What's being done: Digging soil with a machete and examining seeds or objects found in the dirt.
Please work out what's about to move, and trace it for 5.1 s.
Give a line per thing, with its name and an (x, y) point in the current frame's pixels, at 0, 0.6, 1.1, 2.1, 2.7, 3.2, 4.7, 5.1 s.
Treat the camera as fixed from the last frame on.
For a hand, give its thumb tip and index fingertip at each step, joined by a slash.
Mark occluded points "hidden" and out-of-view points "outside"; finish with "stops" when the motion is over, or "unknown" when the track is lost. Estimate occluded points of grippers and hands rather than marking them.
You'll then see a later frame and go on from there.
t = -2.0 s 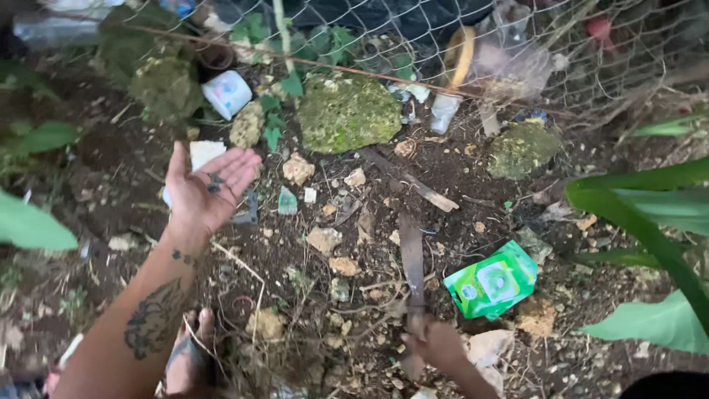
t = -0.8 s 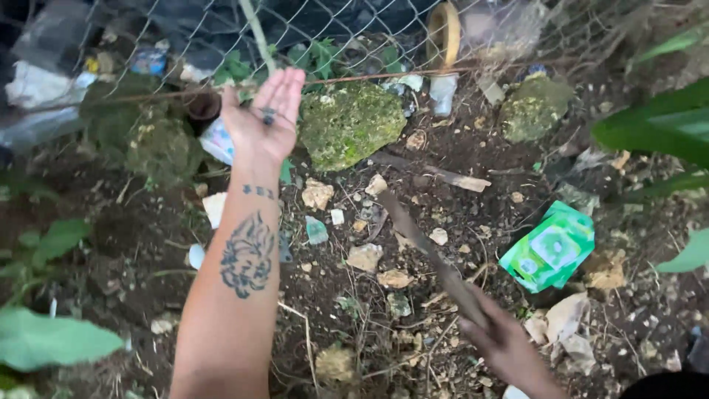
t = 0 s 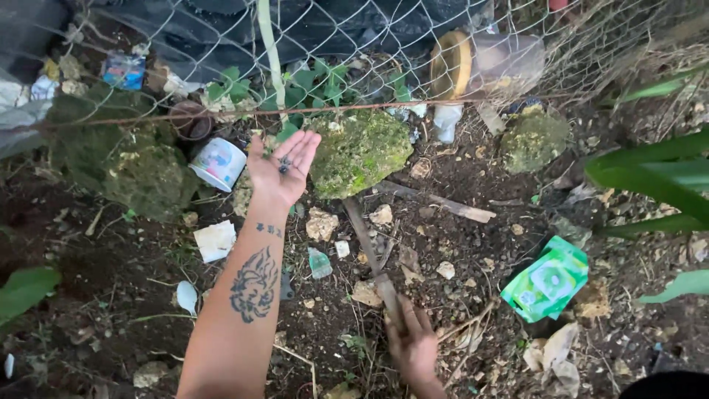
rusty machete: (377, 272) (375, 267) (366, 226) (366, 226) (366, 226) (366, 226) (366, 226) (378, 243)
handful of small dark seeds: (284, 165) (268, 162) (258, 169) (256, 175) (227, 133) (251, 141) (243, 181) (265, 192)
left hand: (252, 136)/(302, 132) (233, 135)/(284, 130) (231, 138)/(275, 138) (247, 143)/(275, 158) (211, 94)/(243, 110) (235, 108)/(265, 114) (221, 144)/(266, 153) (239, 160)/(286, 168)
right hand: (389, 318)/(403, 297) (389, 313)/(399, 288) (342, 196)/(344, 151) (346, 157)/(370, 180) outside (275, 1)/outside (363, 216)/(384, 200) (397, 286)/(402, 259)

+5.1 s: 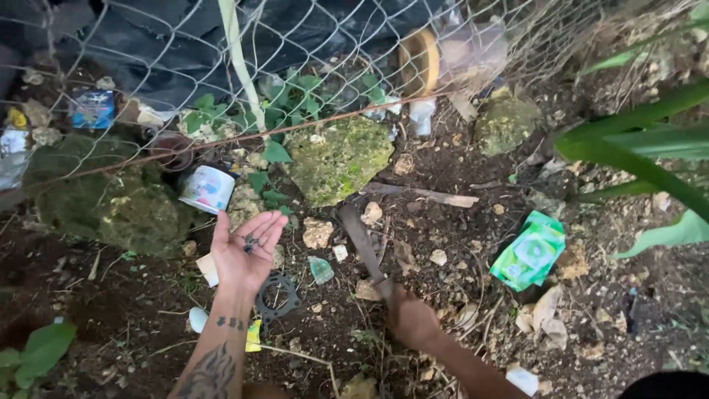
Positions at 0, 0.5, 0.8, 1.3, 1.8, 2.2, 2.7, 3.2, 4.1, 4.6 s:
rusty machete: (374, 269) (391, 296) (421, 295) (421, 293) (414, 305) (407, 321) (425, 317) (397, 330) (409, 283) (400, 272)
handful of small dark seeds: (249, 243) (286, 223) (290, 230) (299, 255) (285, 261) (293, 264) (284, 267) (277, 259) (289, 244) (283, 241)
left hand: (219, 213)/(269, 214) (263, 191)/(304, 200) (265, 196)/(306, 204) (266, 220)/(315, 220) (251, 229)/(301, 227) (266, 230)/(313, 233) (252, 232)/(299, 235) (253, 225)/(300, 230) (267, 212)/(310, 220) (261, 206)/(302, 213)
right hand: (397, 314)/(400, 284) (385, 298)/(383, 274) (424, 320)/(434, 300) (435, 322)/(440, 296) (430, 325)/(432, 352) (431, 364)/(420, 339) (458, 353)/(454, 338) (440, 380)/(428, 347) (438, 320)/(435, 292) (409, 298)/(409, 281)

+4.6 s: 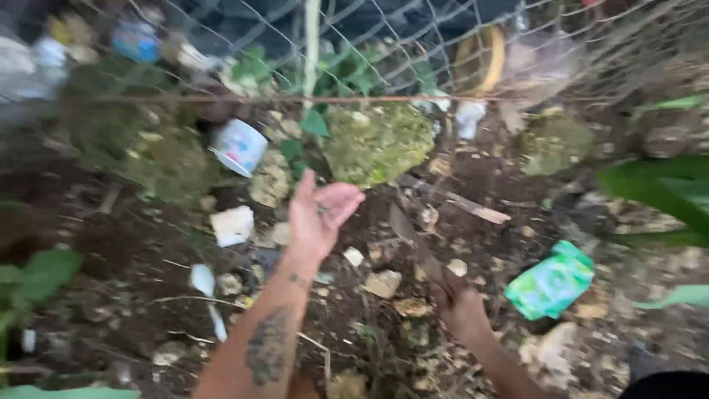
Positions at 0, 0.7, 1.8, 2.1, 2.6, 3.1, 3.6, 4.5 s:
rusty machete: (427, 262) (404, 268) (405, 287) (479, 275) (429, 275) (399, 279) (411, 253) (411, 282)
handful of small dark seeds: (323, 213) (320, 225) (334, 210) (325, 209) (340, 208) (326, 209) (324, 209) (341, 210)
left hand: (306, 172)/(347, 186) (299, 182)/(342, 196) (318, 168)/(362, 188) (307, 171)/(353, 187) (320, 169)/(368, 186) (301, 172)/(355, 188) (296, 166)/(353, 182) (316, 170)/(369, 185)
right hand: (432, 289)/(433, 271) (409, 282)/(404, 286) (427, 329)/(421, 302) (500, 322)/(497, 287) (451, 320)/(446, 280) (405, 300)/(397, 288) (417, 284)/(416, 262) (426, 318)/(425, 278)

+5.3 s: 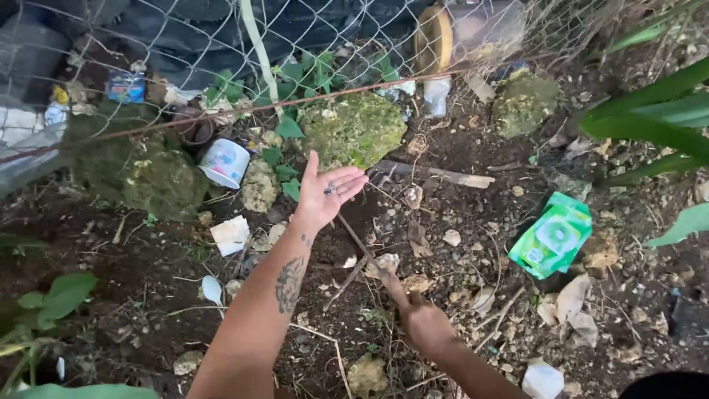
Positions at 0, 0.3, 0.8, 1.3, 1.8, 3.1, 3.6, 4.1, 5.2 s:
rusty machete: (379, 268) (382, 249) (398, 247) (402, 250) (415, 252) hidden hidden (400, 258) (400, 258)
handful of small dark seeds: (330, 188) (326, 193) (328, 197) (338, 198) (339, 197) (367, 190) (365, 190) (364, 186) (363, 192)
left hand: (309, 153)/(355, 170) (308, 155)/(354, 174) (301, 160)/(353, 175) (301, 157)/(369, 176) (302, 159)/(367, 174) (325, 160)/(389, 161) (321, 160)/(386, 160) (316, 162)/(384, 160) (309, 161)/(385, 155)
right hand: (420, 317)/(399, 276) (405, 278)/(412, 281) (417, 283)/(426, 252) (434, 293)/(437, 269) (428, 305)/(445, 271) (366, 201)/(369, 194) (370, 202)/(367, 192) (365, 201)/(366, 191) (369, 200)/(362, 186)

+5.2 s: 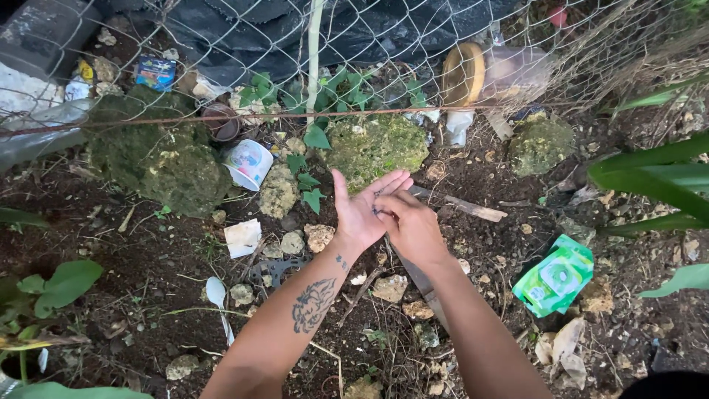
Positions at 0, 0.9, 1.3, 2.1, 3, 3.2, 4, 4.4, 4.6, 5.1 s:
rusty machete: (423, 286) (423, 286) (423, 286) (423, 286) (423, 286) (423, 286) (412, 270) (454, 303) (400, 277) (376, 277)
handful of small dark seeds: (377, 207) (375, 202) (374, 199) (377, 199) (340, 194) (325, 188) (330, 189) (335, 194) stops
left hand: (327, 172)/(401, 173) (327, 171)/(398, 171) (329, 170)/(399, 173) (326, 173)/(401, 173) (296, 166)/(360, 165) (280, 163)/(343, 157) (286, 163)/(348, 159) stops
right hand: (383, 216)/(378, 202) (377, 218)/(374, 209) (377, 212)/(375, 203) (386, 212)/(383, 206) (401, 211)/(398, 207) (392, 213)/(388, 211) (423, 299)/(426, 287) (457, 309)/(455, 309) (425, 298)/(416, 299) (395, 295)/(395, 297)

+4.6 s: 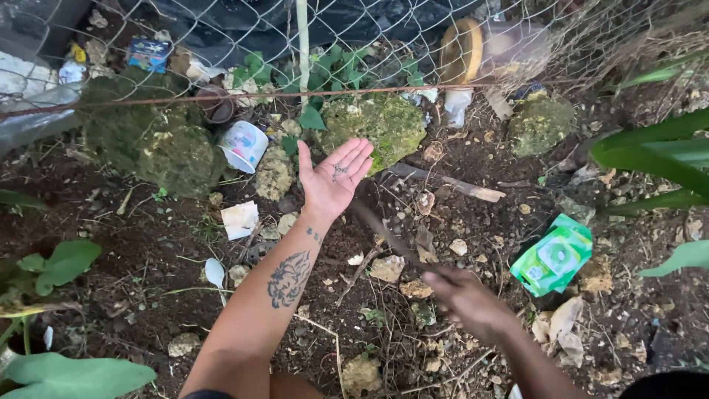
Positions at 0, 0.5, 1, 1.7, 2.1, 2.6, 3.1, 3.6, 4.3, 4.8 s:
rusty machete: (401, 248) (378, 250) (359, 241) (393, 229) (407, 234) (411, 228) (401, 209) (515, 362) (491, 387) (449, 354)
handful of small dark seeds: (339, 171) (334, 172) (332, 167) (320, 164) (320, 159) (310, 160) (318, 155) (304, 183) (322, 235) (370, 333)
left hand: (296, 142)/(357, 140) (291, 143)/(353, 138) (288, 140)/(352, 136) (274, 138)/(340, 131) (272, 133)/(339, 128) (264, 133)/(332, 126) (269, 133)/(331, 125) (257, 154)/(319, 152) (261, 231)/(323, 182) (332, 323)/(369, 292)
right hand: (429, 273)/(421, 274) (399, 270)/(399, 274) (358, 255)/(360, 254) (404, 256)/(405, 260) (414, 255)/(422, 263) (424, 246)/(431, 256) (414, 234)/(428, 239) (503, 382)/(501, 355) outside (458, 385)/(462, 382)

